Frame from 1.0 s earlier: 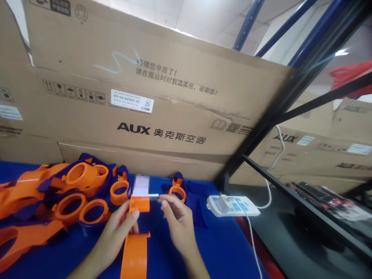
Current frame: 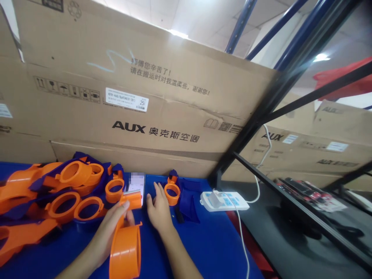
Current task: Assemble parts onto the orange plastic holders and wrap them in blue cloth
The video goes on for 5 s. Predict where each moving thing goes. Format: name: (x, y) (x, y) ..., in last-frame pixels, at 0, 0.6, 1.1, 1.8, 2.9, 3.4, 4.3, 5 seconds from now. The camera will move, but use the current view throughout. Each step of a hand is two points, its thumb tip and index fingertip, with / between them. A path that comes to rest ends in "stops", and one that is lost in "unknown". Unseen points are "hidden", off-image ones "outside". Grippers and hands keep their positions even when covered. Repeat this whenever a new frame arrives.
orange plastic tape holder: (126, 240) (128, 242) (129, 242) (120, 244) (116, 240) (117, 242) (131, 245) (125, 247)
thin metal blade: (132, 192) (132, 193) (132, 194) (132, 193) (126, 190) (128, 192) (138, 202) hidden
black plastic blade guard: (179, 216) (179, 216) (179, 216) hidden hidden (175, 211) (143, 210) (134, 208)
small blue side cover: hidden (151, 202) (154, 203) (148, 199) (140, 221) (140, 221) hidden hidden
left hand: (129, 200)/(130, 221) (131, 201)/(131, 221) (131, 202)/(132, 219) (126, 203)/(127, 211) (121, 201)/(129, 204) (124, 203)/(131, 207) (140, 213)/(140, 205) (137, 206)/(138, 217)
right hand: (150, 194)/(154, 181) (152, 200)/(148, 192) (154, 204)/(151, 201) (151, 199)/(152, 201) (178, 202)/(178, 210) (173, 208)/(177, 209) (148, 215)/(143, 203) (148, 219)/(141, 204)

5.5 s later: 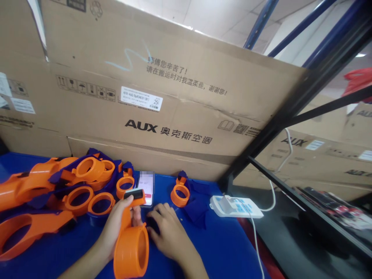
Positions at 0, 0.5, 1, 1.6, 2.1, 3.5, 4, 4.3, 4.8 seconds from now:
orange plastic tape holder: (131, 240) (132, 243) (133, 246) (131, 246) hidden (133, 252) (133, 255) (141, 257) (140, 252)
black plastic blade guard: (134, 195) (139, 198) (141, 201) (142, 201) hidden (143, 208) (144, 219) (147, 225) (150, 214)
small blue side cover: (151, 223) (161, 206) (158, 205) (157, 208) (157, 213) (152, 216) (153, 228) (155, 235) hidden
left hand: (135, 194)/(137, 209) (139, 198)/(150, 213) (142, 199)/(142, 216) (142, 199)/(142, 221) unknown
right hand: (151, 227)/(147, 217) (161, 207)/(159, 200) (160, 210)/(164, 192) (154, 214)/(156, 199) (157, 218)/(157, 201) (149, 222)/(154, 201) (154, 227)/(149, 203) (157, 238)/(149, 216) (157, 226)/(154, 212)

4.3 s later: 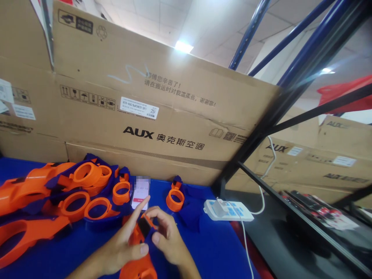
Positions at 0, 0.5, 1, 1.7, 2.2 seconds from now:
orange plastic tape holder: (137, 258) (137, 254) (132, 248) stops
black plastic blade guard: (144, 227) (146, 217) (144, 202) hidden hidden
small blue side cover: (151, 235) hidden hidden (123, 207) (124, 207)
left hand: (145, 242)/(148, 199) (150, 233)/(153, 206) (140, 209)/(141, 199) (124, 197)/(145, 197) (129, 198)/(144, 198)
right hand: (153, 238)/(145, 219) (152, 227)/(150, 215) (187, 200)/(183, 200) (193, 211)/(193, 197) (194, 202)/(195, 196)

